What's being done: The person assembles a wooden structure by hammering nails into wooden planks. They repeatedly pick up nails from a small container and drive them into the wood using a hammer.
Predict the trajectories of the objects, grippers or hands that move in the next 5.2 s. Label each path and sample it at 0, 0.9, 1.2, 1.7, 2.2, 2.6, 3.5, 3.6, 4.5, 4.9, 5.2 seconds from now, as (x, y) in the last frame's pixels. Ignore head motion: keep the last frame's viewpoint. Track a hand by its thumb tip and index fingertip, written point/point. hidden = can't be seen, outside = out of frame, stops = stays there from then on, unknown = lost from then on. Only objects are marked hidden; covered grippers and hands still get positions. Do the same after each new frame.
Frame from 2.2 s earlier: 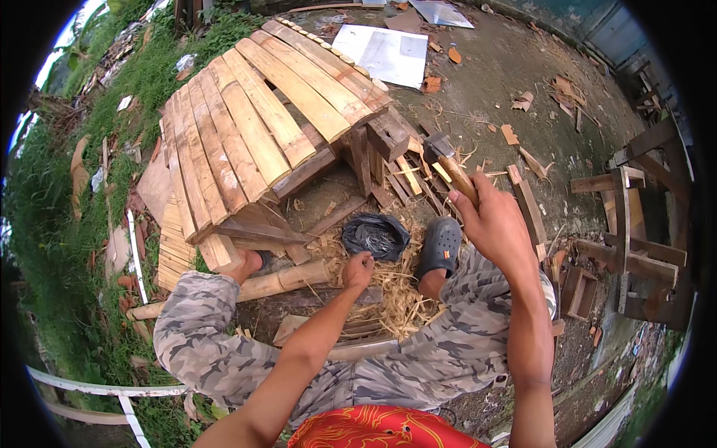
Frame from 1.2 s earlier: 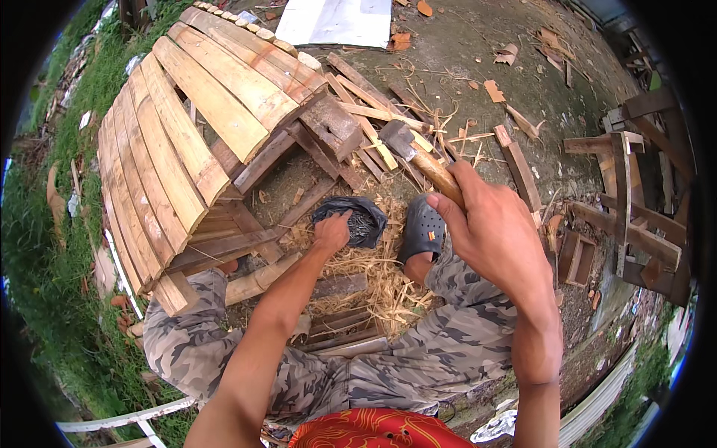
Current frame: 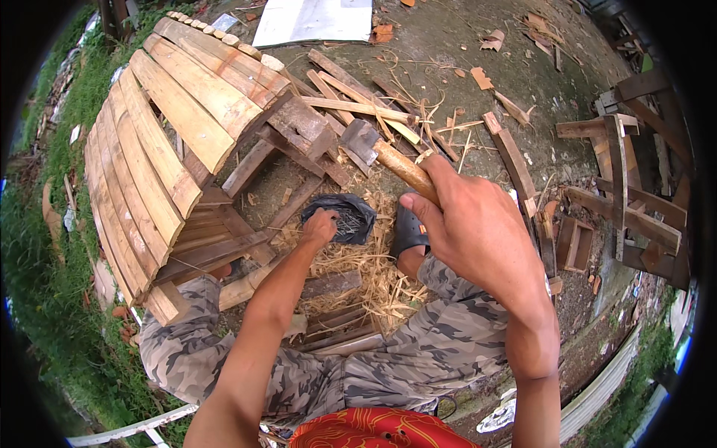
claw hammer with wooden handle: (408, 171) (408, 180) (408, 177) (403, 180) (399, 182) (397, 184) (394, 187) (395, 187) (389, 187) (388, 185) (385, 175)
left hand: (331, 223)/(337, 216) (339, 238)/(331, 228) (333, 232)/(328, 225) (329, 224)/(331, 221) (328, 224)/(330, 223) (328, 227)/(328, 220) (335, 219)/(336, 219) (335, 222)/(337, 219) (328, 221)/(333, 223) (327, 216)/(331, 217) (327, 212)/(332, 211)
right hand: (412, 201)/(438, 189) (417, 208)/(442, 198) (417, 209)/(440, 195) (416, 214)/(440, 202) (414, 221)/(436, 201) (412, 223)/(434, 201) (411, 217)/(430, 201) (411, 216)/(431, 201) (404, 218)/(427, 203) (403, 216)/(426, 202) (398, 206)/(421, 192)

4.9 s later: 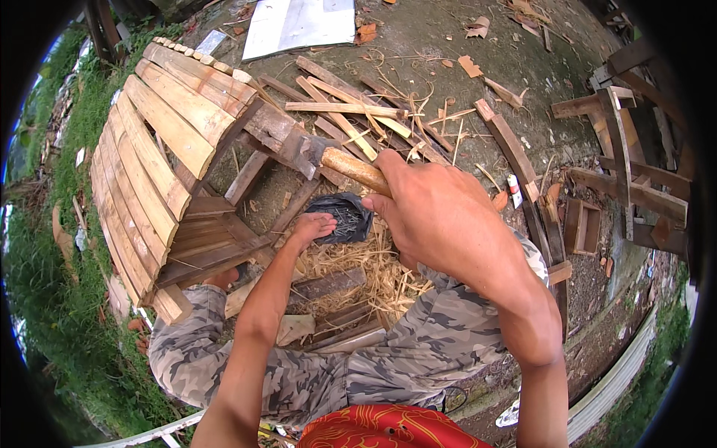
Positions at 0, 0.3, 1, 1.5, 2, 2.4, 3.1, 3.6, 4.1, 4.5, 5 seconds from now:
claw hammer with wooden handle: (361, 174) (358, 165) (356, 138) (241, 149) (240, 150) (243, 150) (253, 149) (259, 145) (262, 143) (268, 142) (280, 139)
pale bamboo slat: (148, 155) (148, 155) (148, 155) (148, 155) (143, 146) (142, 144) (146, 139) (144, 141) (147, 141) (141, 138) (141, 138)
small metal nail: hidden (331, 221) (267, 289) (163, 184) (176, 188) (184, 187) (193, 185) (191, 174) (193, 162) stops
left hand: (328, 216)/(332, 217) (325, 211)/(331, 211) (267, 288)/(268, 278) (161, 186)/(157, 185) (179, 192)/(167, 178) (186, 191)/(175, 188) (192, 189)/(180, 174) (187, 177)/(185, 172) (188, 162)/(189, 148) (188, 161)/(187, 147) (191, 160)/(181, 137)
right hand: (378, 202)/(401, 186) (373, 193)/(395, 178) (347, 165)/(374, 143) (205, 190)/(238, 169) (214, 191)/(238, 168) (215, 192)/(241, 167) (216, 178)/(239, 166) (220, 172)/(242, 158) (226, 170)/(247, 160) (230, 172)/(254, 160) (240, 165)/(268, 158)

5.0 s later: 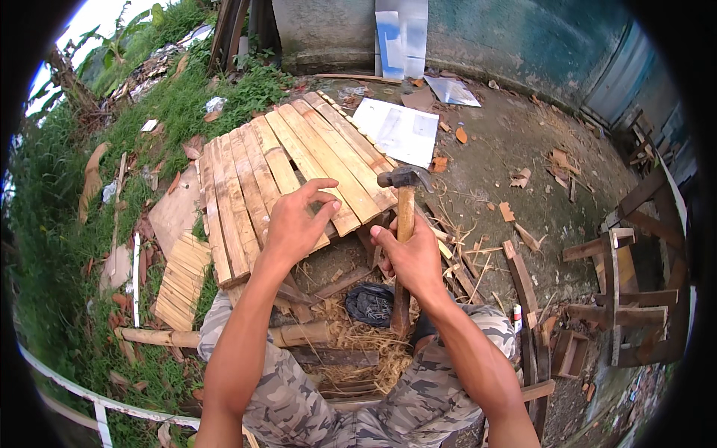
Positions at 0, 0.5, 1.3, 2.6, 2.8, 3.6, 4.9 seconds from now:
claw hammer with wooden handle: (404, 224) (398, 219) (384, 205) (411, 205) (421, 221) (380, 230) (353, 284)
pale bamboo slat: (310, 168) (310, 168) (310, 168) (310, 168) (310, 168) (318, 187) (320, 188)
left hand: (336, 205)/(332, 185) (339, 207)/(338, 177) (343, 209)/(335, 164) (342, 209)/(334, 171) (333, 181)/(327, 156) (346, 143)/(327, 127) (344, 145)/(324, 127)
right hand: (373, 228)/(389, 232) (383, 221)/(396, 213) (374, 213)/(391, 212) (396, 212)/(407, 209) (408, 222)/(414, 220) (345, 244)/(383, 226) (347, 295)/(359, 272)

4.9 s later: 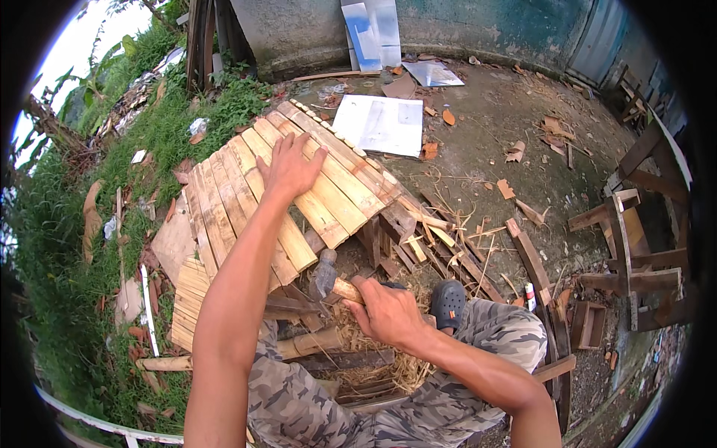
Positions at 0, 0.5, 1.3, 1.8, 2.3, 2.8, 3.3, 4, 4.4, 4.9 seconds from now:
claw hammer with wooden handle: (352, 293) (350, 294) (373, 269) (356, 286) (362, 284) (382, 213) (377, 161) (359, 193) (372, 203) (404, 175)
pale bamboo slat: (305, 200) (305, 199) (291, 185) (300, 192) (298, 193) (290, 196) stops
left hand: (323, 151)/(302, 135) (323, 151)/(302, 135) (276, 143)/(262, 133) (302, 154)/(265, 141) (309, 151)/(269, 139) (312, 141)/(285, 140) (315, 141)/(294, 143) stops
right hand: (347, 305)/(356, 281) (345, 304)/(355, 282) (365, 279)/(374, 259) (349, 299)/(359, 277) (356, 291)/(365, 269) (377, 224)/(388, 226) (360, 181)/(369, 185) (356, 210)/(377, 209) (366, 218)/(385, 220) (370, 202)/(384, 209)

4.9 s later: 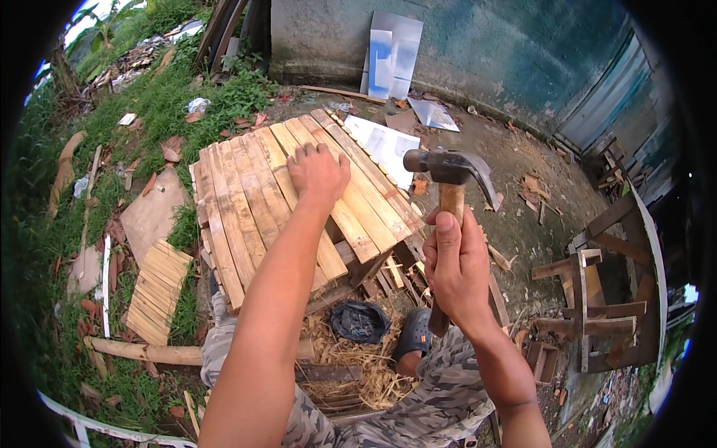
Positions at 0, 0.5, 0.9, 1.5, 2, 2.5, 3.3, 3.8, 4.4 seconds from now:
claw hammer with wooden handle: (450, 211) (392, 249) (436, 260) (434, 255) (432, 255) (427, 257) (432, 273) (429, 283) (431, 282)
pale bamboo slat: (286, 187) (286, 187) (286, 187) (286, 187) (286, 187) (286, 187) (286, 187) (302, 236) (303, 239)
left hand: (340, 155)/(318, 152) (337, 155)/(317, 152) (347, 176)/(320, 152) (368, 293)/(363, 249) (344, 258)/(328, 225) (351, 248)/(318, 206) (323, 199)/(291, 163) (330, 192)/(293, 164) (332, 194)/(292, 170)
right hand: (422, 227)/(422, 235) (389, 249)/(401, 261) (430, 254)/(427, 270) (425, 254)/(424, 267) (422, 255)/(421, 261) (416, 256)/(419, 263) (421, 273)/(426, 276) (418, 287)/(425, 290) (422, 281)/(429, 289)

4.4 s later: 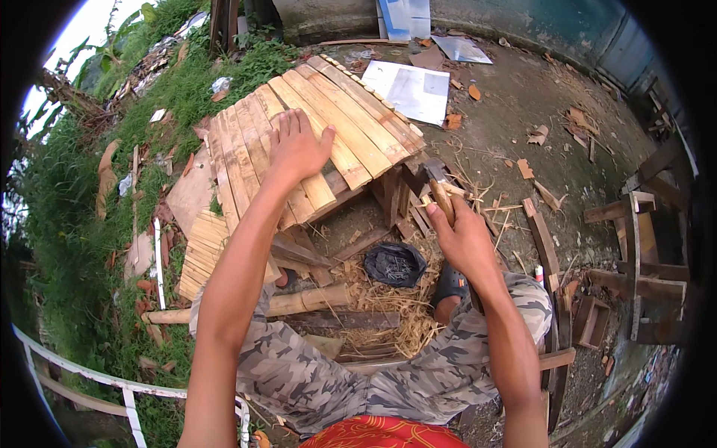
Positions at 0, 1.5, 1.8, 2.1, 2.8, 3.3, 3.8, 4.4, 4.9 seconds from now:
claw hammer with wooden handle: (445, 207) (479, 224) (479, 225) (477, 226) (475, 226) (475, 223) (471, 208) (470, 212) (484, 224)
pale bamboo slat: (306, 174) (319, 134) stops
left hand: (332, 127)/(293, 113) (395, 281)/(397, 265) (391, 283)/(391, 273) (390, 277)/(389, 264) (393, 272)/(389, 271) (389, 270)/(388, 271) (392, 255)/(394, 256) (390, 268)/(389, 266) (396, 271)/(392, 274)
right hand: (432, 205)/(446, 217) (469, 230)/(483, 235) (469, 232)/(482, 239) (467, 233)/(481, 238) (465, 233)/(481, 236) (466, 232)/(480, 234) (462, 215)/(477, 222) (461, 220)/(476, 228) (474, 232)/(487, 236)

